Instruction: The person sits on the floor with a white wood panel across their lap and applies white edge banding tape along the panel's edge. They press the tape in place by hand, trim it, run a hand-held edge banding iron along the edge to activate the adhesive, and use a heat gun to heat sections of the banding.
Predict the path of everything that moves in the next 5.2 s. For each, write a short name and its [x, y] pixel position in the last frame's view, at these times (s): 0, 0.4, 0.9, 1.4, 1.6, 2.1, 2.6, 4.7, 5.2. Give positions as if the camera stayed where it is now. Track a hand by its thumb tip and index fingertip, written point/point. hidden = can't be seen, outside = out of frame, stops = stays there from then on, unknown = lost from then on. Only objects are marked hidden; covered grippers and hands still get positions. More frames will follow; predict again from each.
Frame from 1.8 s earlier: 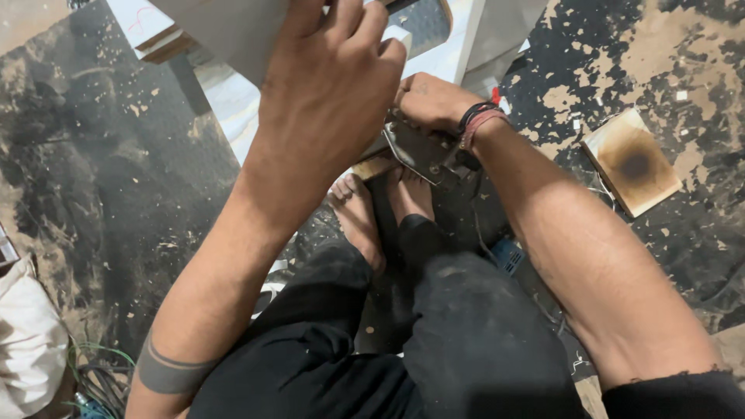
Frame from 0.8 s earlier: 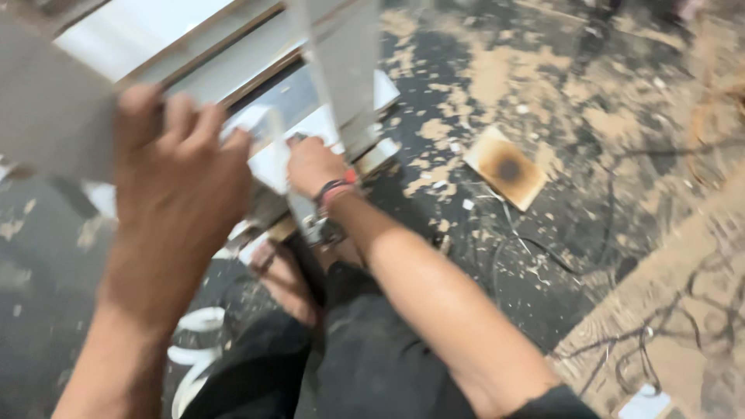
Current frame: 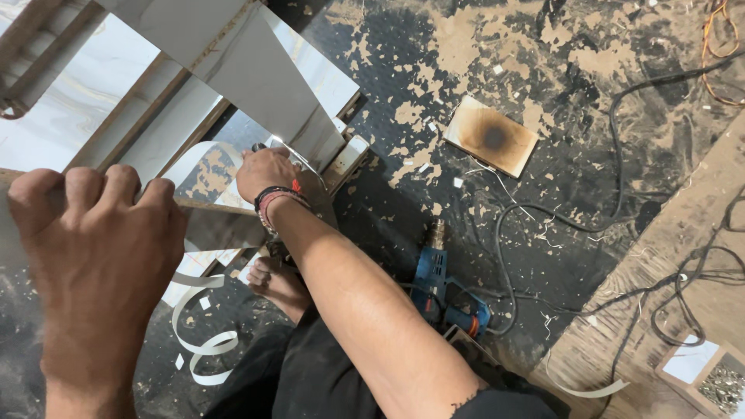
old metal clothes iron with black handle: [277, 239] [315, 227] [484, 149] stops
large marble-laminated chipboard panel with open cutout: [204, 215] [195, 223] [44, 213] [78, 221] [98, 221] [206, 158] [217, 165] hidden hidden
left hand: [160, 196]/[147, 214] [159, 195]/[161, 204] [168, 190]/[162, 195] [179, 192]/[172, 194] [178, 193]/[168, 194] [176, 190]/[186, 216] [175, 183]/[183, 206] unknown
right hand: [245, 150]/[280, 163] [289, 188]/[284, 179] [462, 130]/[479, 122] [332, 193]/[320, 178] [303, 198]/[298, 183] [306, 198]/[297, 177] [315, 218]/[304, 211] [306, 208]/[276, 204] [314, 219]/[285, 193]

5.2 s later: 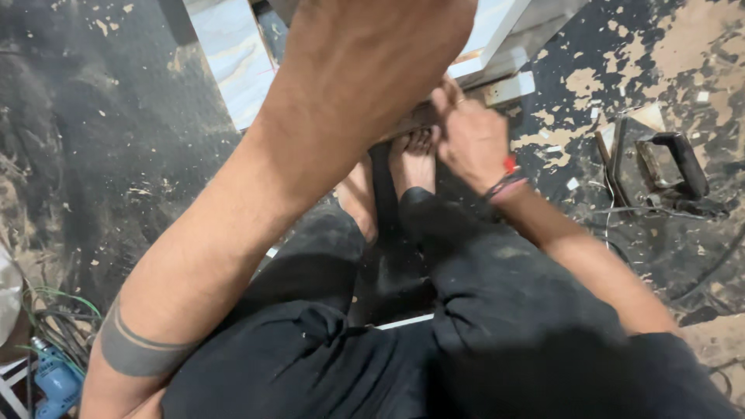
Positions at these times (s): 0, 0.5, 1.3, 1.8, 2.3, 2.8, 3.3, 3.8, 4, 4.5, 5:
large marble-laminated chipboard panel with open cutout: hidden hidden [455, 91] [447, 86] [461, 73] outside [385, 68] [382, 91] [386, 91] [385, 89] [376, 98]
coiled white edge banding tape: [241, 163] [241, 163] [241, 163] [241, 163] [241, 163] [241, 163] [241, 163] [214, 253] [221, 250] [235, 233] [297, 182]
right hand: [432, 131]/[427, 87] [409, 134]/[405, 91] [453, 118]/[459, 50] [457, 119]/[450, 55] outside outside [434, 65]/[441, 21] [441, 79]/[443, 52] [448, 72]/[447, 51] [637, 46]/[653, 18] [494, 73]/[504, 74]

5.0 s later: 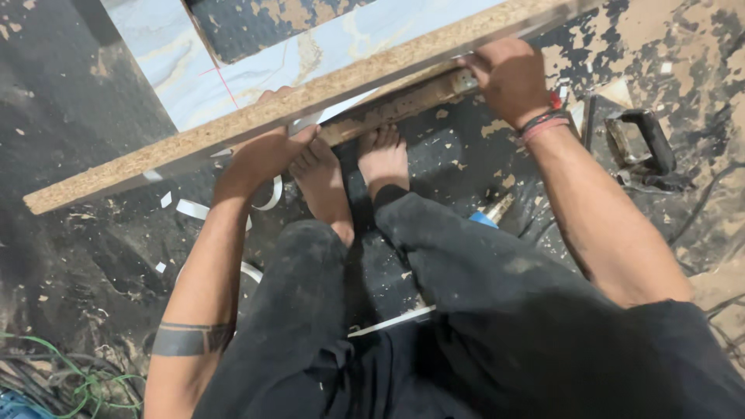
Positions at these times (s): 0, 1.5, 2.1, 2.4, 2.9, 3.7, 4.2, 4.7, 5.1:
old metal clothes iron with black handle: [629, 144] [629, 144] [618, 145] [611, 145] [499, 122] [493, 105] [486, 106] stops
large marble-laminated chipboard panel with open cutout: [338, 93] [310, 94] [304, 90] [302, 88] [316, 86] [335, 89] [358, 88] [335, 95] [338, 94]
coiled white edge banding tape: [256, 204] [278, 176] [258, 203] [242, 217] [230, 222] [207, 234] [212, 236] [219, 230] [218, 233]
left hand: [320, 127]/[304, 95] [435, 68]/[417, 61] [421, 82]/[433, 59] [417, 77]/[419, 64] [421, 68]/[426, 50] [422, 69]/[432, 49] [417, 80]/[421, 62] [408, 82]/[405, 62] [403, 85]/[409, 64]
right hand: [460, 58]/[471, 57] [463, 68]/[457, 48] [636, 122]/[656, 105] [622, 129]/[634, 134] [523, 91]/[543, 88] [513, 45]/[540, 59] [512, 44]/[542, 59] [507, 48]/[541, 52] [507, 48]/[541, 52]

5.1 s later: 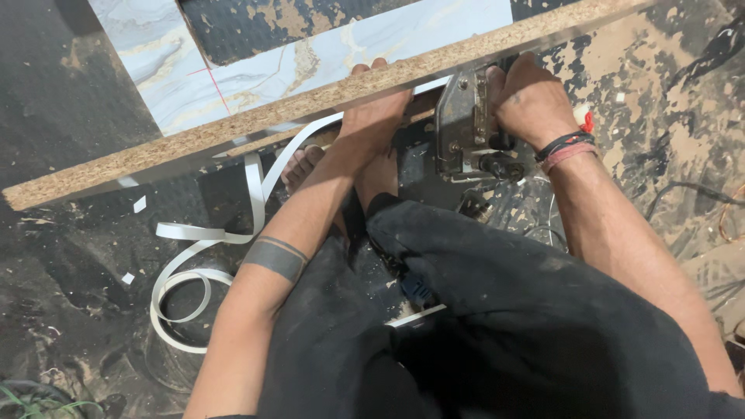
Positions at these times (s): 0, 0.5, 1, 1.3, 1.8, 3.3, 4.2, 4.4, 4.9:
old metal clothes iron with black handle: [470, 123] [472, 123] [461, 125] [445, 133] [464, 125] [597, 149] stops
large marble-laminated chipboard panel with open cutout: [332, 102] [327, 100] [345, 103] [340, 103] [335, 101] [336, 96] [339, 107] [346, 113] [343, 103]
coiled white edge banding tape: [223, 237] [225, 237] [223, 238] [221, 238] [220, 237] [250, 202] [232, 226] stops
left hand: [396, 98]/[402, 78] [402, 96]/[403, 80] [394, 103]/[388, 76] [386, 108]/[386, 86] [387, 105]/[389, 88] [379, 106]/[386, 84] [372, 115]/[372, 99] [368, 113]/[370, 94] [370, 112]/[363, 97]
right hand: [493, 70]/[522, 76] [493, 68]/[522, 75] [471, 77]/[499, 85] [452, 88]/[479, 96] [478, 83]/[506, 81] [448, 84]/[442, 76] [400, 34]/[404, 26] [405, 40]/[410, 22] [405, 62]/[402, 21]

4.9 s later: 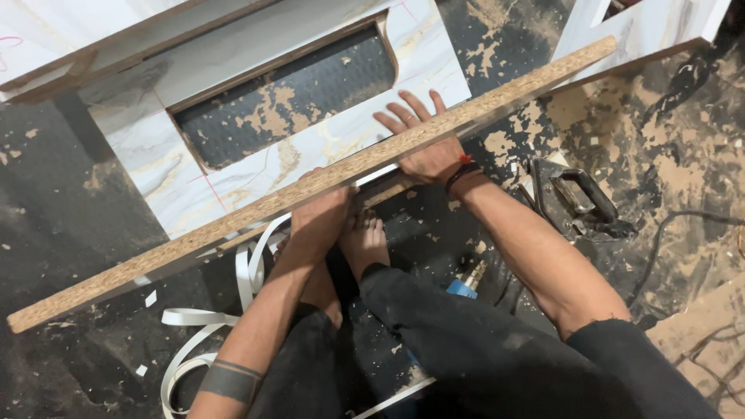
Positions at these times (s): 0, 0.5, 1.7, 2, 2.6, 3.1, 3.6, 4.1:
old metal clothes iron with black handle: [573, 199] [573, 199] [573, 199] [573, 199] [567, 202] [558, 207] [451, 189] [383, 205]
large marble-laminated chipboard panel with open cutout: [326, 186] [322, 185] [333, 179] [329, 174] [349, 152] [353, 150] [358, 149] [349, 154]
coiled white edge banding tape: [231, 319] [229, 317] [225, 320] [223, 319] [203, 325] [207, 331] [202, 338] [198, 343]
left hand: [351, 191]/[344, 178] [352, 193]/[345, 175] [345, 197]/[335, 178] [337, 189]/[336, 164] [303, 211]/[288, 201] [308, 208]/[297, 195] stops
right hand: [376, 145]/[369, 112] [380, 154]/[365, 122] [380, 146]/[366, 111] [337, 175]/[322, 136] [555, 172]/[572, 153] [558, 182]/[571, 176] [444, 152]/[465, 149] [372, 168]/[381, 162]

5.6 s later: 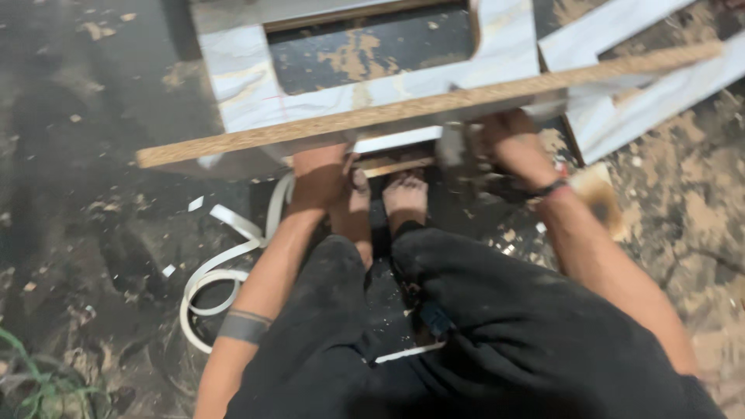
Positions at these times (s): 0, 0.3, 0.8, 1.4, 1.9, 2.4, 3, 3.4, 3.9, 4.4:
old metal clothes iron with black handle: [473, 161] [460, 163] [405, 183] [437, 166] [390, 181] [379, 181] [417, 174] [449, 161] [405, 175] [491, 160]
large marble-laminated chipboard panel with open cutout: [431, 114] [429, 111] [420, 113] [426, 109] [422, 107] [411, 108] [405, 108] [403, 109] [398, 111] [388, 117]
coiled white edge banding tape: [239, 250] [234, 251] [242, 249] [226, 257] [224, 257] [230, 256] [226, 253] [222, 258] [219, 263] [224, 259]
left hand: [355, 155]/[348, 142] [357, 157]/[349, 148] [342, 161]/[330, 154] [338, 158]/[336, 154] [333, 152]/[333, 150] [322, 159]/[320, 158] [318, 156]/[318, 157] [319, 157]/[320, 157] [339, 159]/[334, 153] [331, 162]/[325, 157]
right hand: [478, 114]/[479, 121] [467, 119]/[461, 123] [400, 135]/[403, 128] [443, 121]/[434, 129] [372, 143]/[375, 143] [359, 142]/[364, 143] [412, 130]/[409, 133] [457, 122]/[447, 119] [396, 140]/[396, 134] [496, 109]/[488, 123]

